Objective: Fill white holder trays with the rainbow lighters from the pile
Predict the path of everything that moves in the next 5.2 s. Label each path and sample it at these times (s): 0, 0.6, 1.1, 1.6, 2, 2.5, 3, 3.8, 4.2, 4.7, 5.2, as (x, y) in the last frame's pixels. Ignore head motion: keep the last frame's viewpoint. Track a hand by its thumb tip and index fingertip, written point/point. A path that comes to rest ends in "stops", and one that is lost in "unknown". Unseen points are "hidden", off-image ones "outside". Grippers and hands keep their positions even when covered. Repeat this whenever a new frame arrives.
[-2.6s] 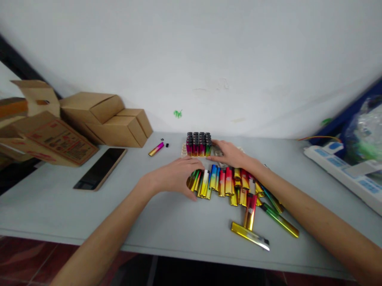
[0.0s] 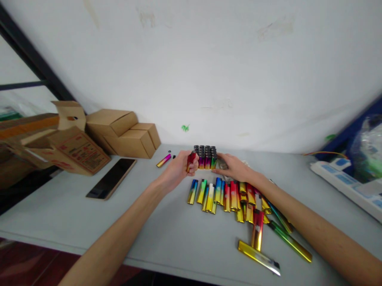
red and gold lighter: (191, 161) (180, 148) (186, 151) stops
blue and gold lighter: (193, 191) (193, 191) (193, 191) (193, 191) (193, 191) (193, 191) (193, 191) (190, 157) (190, 159) (189, 161) (185, 156)
left hand: (194, 152)/(194, 163) (182, 139)/(189, 144) (190, 151)/(188, 146) (192, 153)/(192, 148) (192, 155)/(192, 150) (192, 158)/(188, 159) (201, 184)/(188, 187) (203, 153)/(196, 164) (199, 152)/(189, 169) (201, 155)/(191, 168) unknown

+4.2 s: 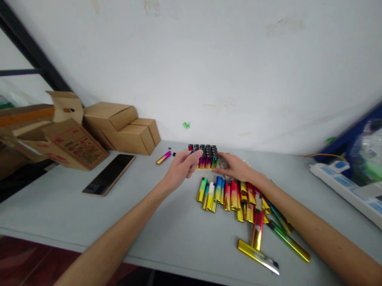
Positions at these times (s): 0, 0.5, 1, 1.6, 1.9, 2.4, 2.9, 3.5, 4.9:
blue and gold lighter: (192, 157) (190, 158) (187, 154) (183, 149) (186, 154) (189, 155) (190, 154) stops
green and gold lighter: (202, 190) (202, 190) (202, 190) (202, 190) (202, 190) (202, 190) (202, 190) (202, 190) (205, 169)

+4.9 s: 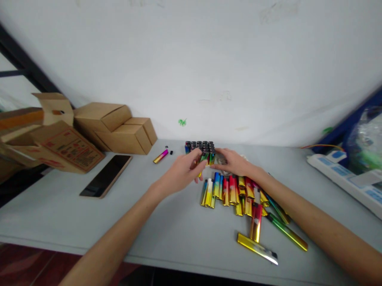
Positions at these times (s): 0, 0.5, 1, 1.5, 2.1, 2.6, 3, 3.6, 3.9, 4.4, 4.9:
green and gold lighter: (202, 165) (201, 162) (196, 158) (194, 162) (188, 154) (183, 147) (187, 154) stops
silver and gold lighter: (209, 192) (209, 192) (209, 192) (209, 192) (209, 192) (209, 192) (209, 192) (209, 192) (209, 192) (210, 192) (200, 188)
left hand: (207, 164)/(202, 166) (206, 150)/(205, 160) (207, 153)/(202, 155) (205, 157)/(196, 168) (193, 143)/(188, 151) (188, 147)/(185, 143) (190, 155)/(187, 151) (190, 156)/(184, 155) (195, 168)/(185, 174) (214, 179)/(201, 185) (207, 178)/(196, 184)

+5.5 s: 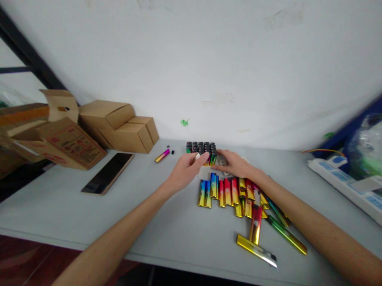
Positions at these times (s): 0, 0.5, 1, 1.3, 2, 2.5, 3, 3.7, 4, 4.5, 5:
silver and gold lighter: (197, 158) (196, 160) (183, 144) (187, 151) (188, 157) stops
left hand: (209, 154)/(196, 168) (203, 159)/(195, 169) (190, 144)/(184, 145) (190, 150)/(186, 146) (192, 156)/(186, 153) (192, 158)/(186, 156) (161, 142)/(159, 145) (174, 150)/(171, 148) (170, 156)/(171, 155) (170, 152)/(170, 151) (171, 158)/(172, 158)
right hand: (212, 167)/(211, 152) (212, 167)/(211, 152) (212, 167)/(211, 152) (212, 167)/(211, 152) (212, 167)/(211, 152) (212, 168)/(211, 152) (212, 167)/(212, 153) (212, 167)/(212, 152) (212, 168)/(213, 152) (216, 153)/(211, 150) (221, 148)/(215, 138)

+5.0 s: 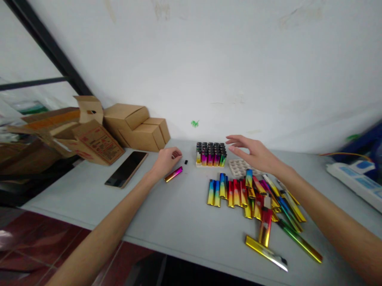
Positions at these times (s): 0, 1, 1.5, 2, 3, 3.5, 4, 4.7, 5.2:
magenta and gold lighter: (174, 174) (174, 174) hidden hidden hidden hidden (176, 174) (200, 170) (199, 169)
small metal lighter part: hidden hidden (194, 161) (202, 157) (204, 172) (207, 162) (207, 159) (210, 159) (201, 162)
left hand: (182, 156)/(182, 157) (179, 152)/(176, 153) (195, 161)/(195, 164) (205, 158)/(205, 160) (208, 171)/(195, 167) (194, 152)/(191, 161) (187, 175)/(179, 173) (204, 168)/(204, 166) (209, 172)/(200, 167)
right hand: (231, 148)/(225, 138) (188, 161)/(185, 162) (201, 165)/(197, 163) (208, 159)/(203, 154) (208, 176)/(204, 170) (208, 165)/(207, 163) (212, 160)/(207, 159) (212, 164)/(211, 160) (203, 167)/(205, 162)

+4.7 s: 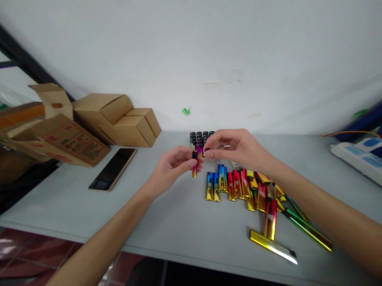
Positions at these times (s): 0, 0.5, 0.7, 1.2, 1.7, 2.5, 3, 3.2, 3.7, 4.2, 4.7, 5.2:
magenta and gold lighter: (195, 164) (193, 163) (192, 165) (192, 168) (192, 163) (162, 147) (159, 155) (160, 157) (190, 164) (209, 164) (203, 171) (208, 169)
small metal lighter part: (204, 151) (195, 156) (196, 158) (198, 160) hidden hidden hidden hidden hidden hidden hidden hidden
small black lighter cap: (180, 156) (180, 156) (180, 156) (180, 156) (180, 156) (180, 156) (180, 158) (180, 158) (212, 156) (229, 162) hidden hidden
left hand: (198, 162)/(199, 160) (204, 166)/(194, 161) (203, 166)/(194, 163) (202, 168)/(196, 166) (201, 163)/(195, 162) (168, 138)/(162, 141) (160, 139)/(161, 155) (162, 143)/(162, 159) (198, 148)/(193, 155) (221, 165)/(220, 158) (217, 170)/(216, 165) (219, 167)/(215, 165)
right hand: (207, 157)/(206, 151) (197, 161)/(199, 155) (197, 162)/(200, 155) (200, 167)/(199, 159) (200, 169)/(194, 158) (196, 169)/(189, 161) unknown

